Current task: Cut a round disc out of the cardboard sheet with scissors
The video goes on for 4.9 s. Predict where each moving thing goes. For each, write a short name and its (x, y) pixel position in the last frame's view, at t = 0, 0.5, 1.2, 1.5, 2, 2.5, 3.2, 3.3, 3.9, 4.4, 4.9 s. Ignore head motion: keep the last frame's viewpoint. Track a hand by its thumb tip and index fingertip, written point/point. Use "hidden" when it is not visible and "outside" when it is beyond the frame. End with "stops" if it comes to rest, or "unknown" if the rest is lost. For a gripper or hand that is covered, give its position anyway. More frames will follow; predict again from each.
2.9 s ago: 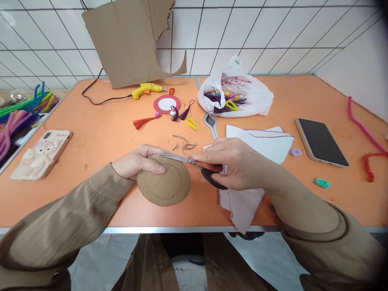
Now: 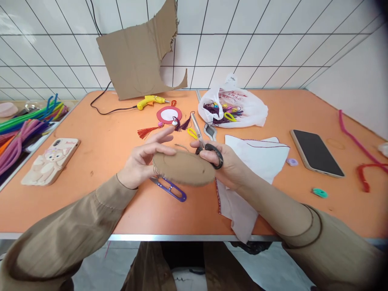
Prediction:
round cardboard disc: (184, 168) (176, 166) (170, 165) (166, 142) stops
black-handled scissors: (202, 143) (203, 143) (196, 154) (200, 148) (198, 147) (198, 147) (199, 148) (199, 148) (199, 149) stops
left hand: (172, 167)/(176, 153) (168, 158)/(165, 162) (168, 149)/(169, 155) (161, 142)/(161, 139) (163, 143)/(161, 139) stops
right hand: (197, 153)/(193, 147) (196, 150)/(195, 142) (190, 167)/(184, 150) (194, 158)/(189, 147) (202, 160)/(193, 143) (204, 159)/(194, 147) (206, 159)/(199, 158) (207, 159)/(200, 160) (209, 161)/(213, 166) stops

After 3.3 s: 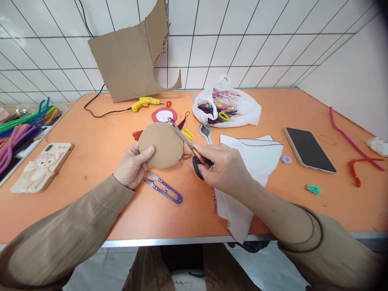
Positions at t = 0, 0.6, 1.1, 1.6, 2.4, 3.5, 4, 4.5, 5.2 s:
round cardboard disc: (161, 145) (160, 145) (159, 146) (160, 146) (160, 146) (169, 151) (171, 151) (160, 157) (157, 159)
black-handled scissors: (193, 149) (194, 150) (193, 151) (194, 152) (196, 147) (197, 138) (202, 135) (191, 150) (189, 155)
left hand: (157, 147)/(157, 144) (157, 147)/(156, 142) (155, 147)/(155, 142) (156, 147)/(156, 143) (155, 145)/(156, 141) (167, 160)/(162, 165) (166, 159)/(167, 157) (162, 154)/(163, 146) (161, 156)/(162, 152)
right hand: (201, 160)/(195, 161) (203, 162)/(207, 166) (203, 162)/(207, 167) (203, 162)/(208, 168) (189, 158)/(185, 142) (186, 148)/(186, 139) (189, 145)/(190, 137) (185, 163)/(177, 150) (198, 163)/(183, 151)

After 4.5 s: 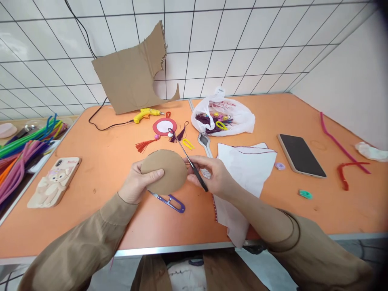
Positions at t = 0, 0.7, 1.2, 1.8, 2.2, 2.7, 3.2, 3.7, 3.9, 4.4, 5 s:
round cardboard disc: (164, 172) (162, 173) (159, 174) (159, 175) (159, 175) (159, 175) (159, 176) (159, 176) (158, 177) (159, 177) (160, 179)
black-handled scissors: (192, 164) (190, 168) (189, 169) stops
left hand: (166, 170)/(166, 161) (165, 171)/(166, 166) (163, 173)/(166, 167) (162, 173)/(166, 162) (162, 172)/(165, 160) (162, 173)/(166, 162) (162, 174)/(164, 165) (161, 174)/(164, 164) (160, 174)/(163, 166) (163, 175)/(167, 168) (163, 177)/(167, 171)
right hand: (186, 176)/(179, 164) (199, 175)/(185, 164) (197, 178)/(191, 179) (198, 179)/(193, 181) (198, 178)/(191, 180) (199, 179)/(193, 182) (199, 179)/(194, 183) (198, 179)/(191, 182) (200, 177)/(190, 182) (194, 181)/(191, 182) (195, 179)/(186, 181)

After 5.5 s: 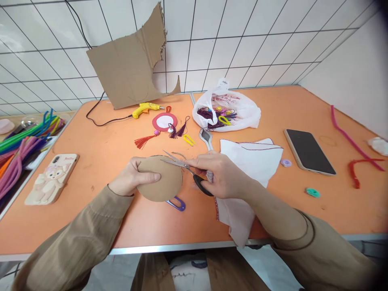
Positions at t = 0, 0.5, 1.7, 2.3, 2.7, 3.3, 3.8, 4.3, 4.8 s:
round cardboard disc: (159, 178) (160, 182) (160, 177) (161, 179) (161, 181) (160, 181) (160, 183) (166, 173) (172, 165)
black-handled scissors: (190, 169) (190, 172) (191, 171) (192, 172) (192, 173) (192, 172) (193, 173) (193, 159) (201, 153)
left hand: (163, 177)/(169, 168) (164, 181)/(173, 174) (164, 178)/(168, 171) (166, 182)/(173, 175) (163, 184)/(167, 178) (166, 184)/(171, 177) (165, 185)/(174, 180) unknown
right hand: (197, 177)/(186, 174) (200, 179)/(201, 182) (197, 178)/(183, 168) (201, 177)/(194, 181) (199, 177)/(190, 181) (197, 179)/(191, 180) (202, 178)/(194, 183) (187, 175)/(180, 157) (187, 170)/(188, 152)

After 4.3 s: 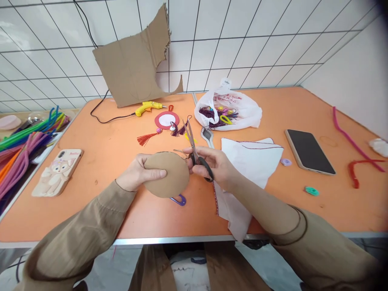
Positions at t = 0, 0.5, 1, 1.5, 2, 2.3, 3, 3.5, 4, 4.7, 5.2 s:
round cardboard disc: (168, 168) (174, 160) (169, 158) (167, 163) (164, 164) (163, 164) (163, 165) (160, 156) (177, 167) (178, 159) (182, 154)
black-handled scissors: (195, 154) (203, 149) (207, 145) (200, 160) (197, 165) (196, 165) (198, 164) (200, 154) (200, 152) (203, 148) (208, 142)
right hand: (188, 170)/(182, 153) (189, 164)/(189, 148) (193, 160)/(194, 142) (202, 169)/(192, 158) (200, 172)/(190, 163) (206, 168)/(190, 162) (212, 164)/(195, 161) (196, 165)/(191, 160) (193, 162)/(190, 141) (192, 160)/(193, 139) (196, 154)/(198, 137)

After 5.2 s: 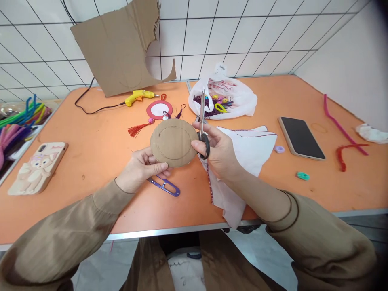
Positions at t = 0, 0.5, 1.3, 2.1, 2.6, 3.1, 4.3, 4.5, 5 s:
round cardboard disc: (174, 143) (165, 164) (150, 146) (150, 145) (150, 146) (150, 145) (164, 162) (161, 153) (161, 158)
black-handled scissors: (202, 129) (188, 143) (182, 149) stops
left hand: (170, 166)/(168, 158) (163, 160)/(168, 152) (150, 147)/(147, 130) (151, 146)/(147, 131) stops
right hand: (188, 142)/(191, 125) (181, 158)/(178, 143) (185, 162)/(177, 147) (190, 157)/(179, 144) (187, 160)/(181, 156) (185, 161)/(192, 165) (179, 162)/(172, 150) stops

